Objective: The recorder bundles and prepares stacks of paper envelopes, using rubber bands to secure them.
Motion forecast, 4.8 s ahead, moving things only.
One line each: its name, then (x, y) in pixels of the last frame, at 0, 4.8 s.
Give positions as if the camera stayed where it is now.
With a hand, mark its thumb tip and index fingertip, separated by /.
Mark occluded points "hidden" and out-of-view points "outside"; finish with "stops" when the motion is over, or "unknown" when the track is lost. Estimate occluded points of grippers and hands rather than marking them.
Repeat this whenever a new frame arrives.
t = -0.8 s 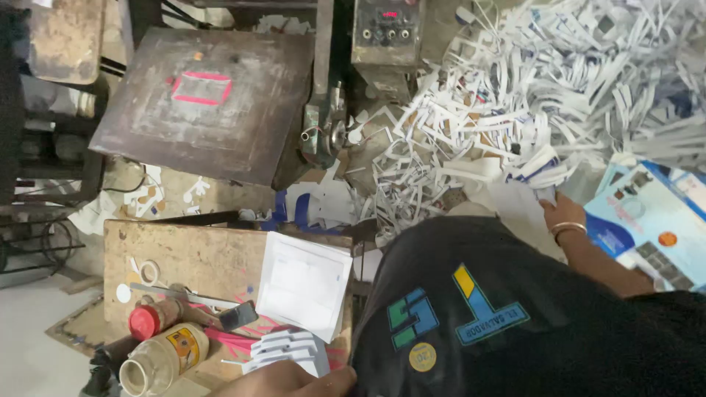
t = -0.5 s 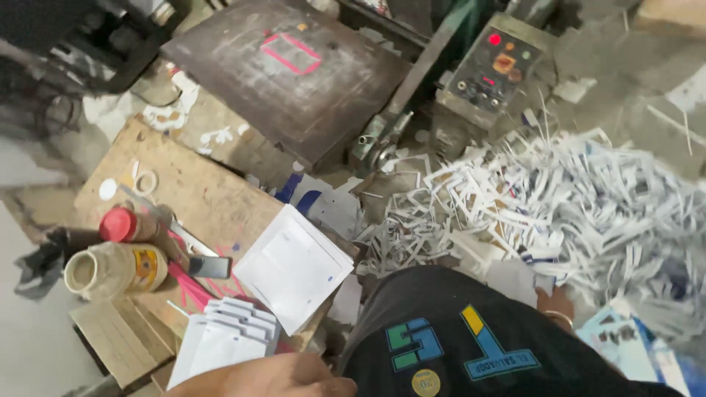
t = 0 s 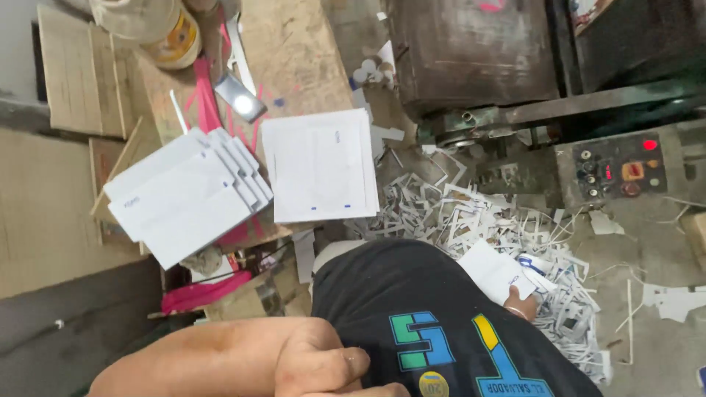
stack of white envelope blanks with curled trim strips: (499, 272) (448, 301)
right hand: (512, 287)/(522, 290) (455, 317)/(467, 326)

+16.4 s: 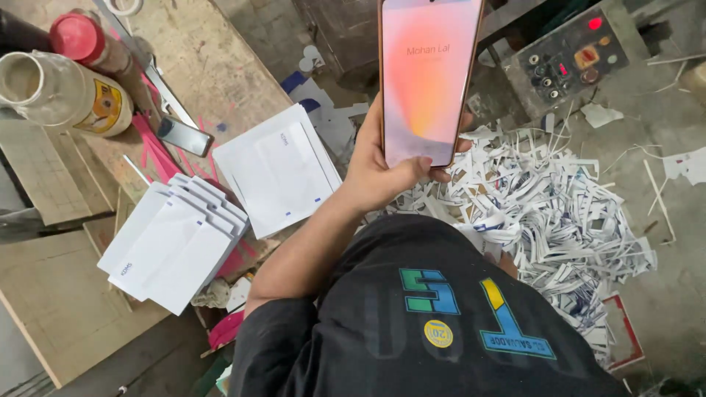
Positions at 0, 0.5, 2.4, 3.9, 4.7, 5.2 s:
stack of white envelope blanks with curled trim strips: (474, 235) (470, 244) (485, 245) (427, 148) (313, 163) (362, 169)
smartphone in an orange-brown case: (427, 79) (376, 171) hidden hidden hidden hidden
left hand: (424, 156)/(415, 76) (342, 189)/(372, 182) (331, 284)/(334, 264) (365, 162)/(356, 147) (276, 193)/(266, 185) (319, 162)/(314, 156)
right hand: (485, 252)/(497, 249) (485, 253)/(501, 250) (494, 253)/(500, 249) (470, 146)/(474, 137) (341, 164)/(338, 155) (402, 149)/(401, 148)

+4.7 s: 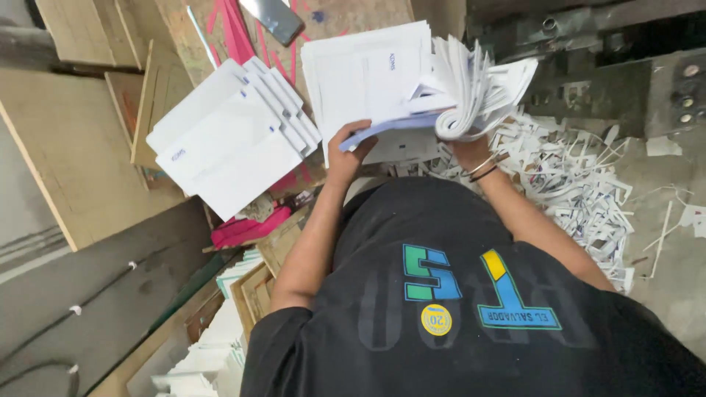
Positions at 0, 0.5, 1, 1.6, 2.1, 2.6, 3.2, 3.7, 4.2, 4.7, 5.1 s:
stack of white envelope blanks with curled trim strips: (419, 125) (475, 157) (597, 178) (626, 181) (617, 174) (618, 249) (575, 239) (590, 260) (573, 257) (565, 251) (570, 278)
left hand: (374, 140)/(367, 127) (446, 132)/(436, 123) (522, 147)/(525, 130) (516, 175)/(519, 150) (505, 179)/(496, 147) (700, 261)/outside (609, 230)/(619, 223) (585, 247)/(582, 240) (563, 247)/(559, 242) (556, 244)/(551, 240) (555, 270)/(553, 265)
right hand: (438, 137)/(440, 126) (524, 156)/(517, 152) (633, 224)/(642, 200) (658, 268)/(669, 233) (669, 263)/(665, 225) (585, 264)/(608, 245) (553, 259)/(587, 245) (620, 335)/(635, 317) (589, 288)/(597, 266) (580, 286)/(587, 260) (581, 314)/(594, 294)

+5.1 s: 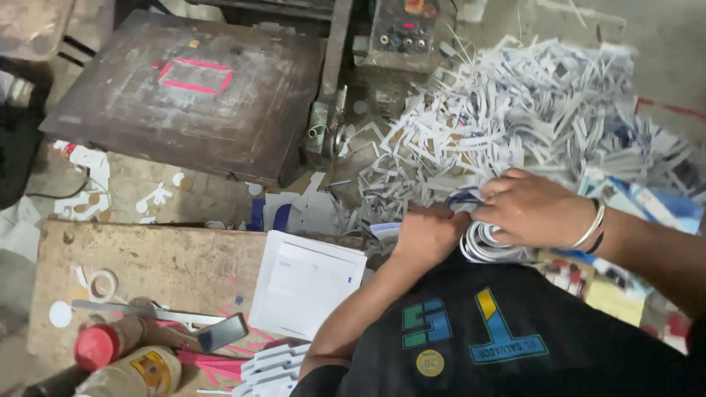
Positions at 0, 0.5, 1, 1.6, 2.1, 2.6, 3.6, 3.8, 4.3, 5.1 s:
stack of white envelope blanks with curled trim strips: (463, 224) (494, 220) (548, 173) (607, 111) outside outside outside outside outside outside
left hand: (459, 224)/(455, 225) (479, 221)/(478, 219) (532, 184)/(528, 181) (611, 104)/(601, 109) (681, 14)/(675, 11) outside outside outside outside outside
right hand: (495, 237)/(477, 218) (524, 232)/(511, 215) (555, 225)/(573, 183) outside outside/(671, 72) outside outside outside outside outside

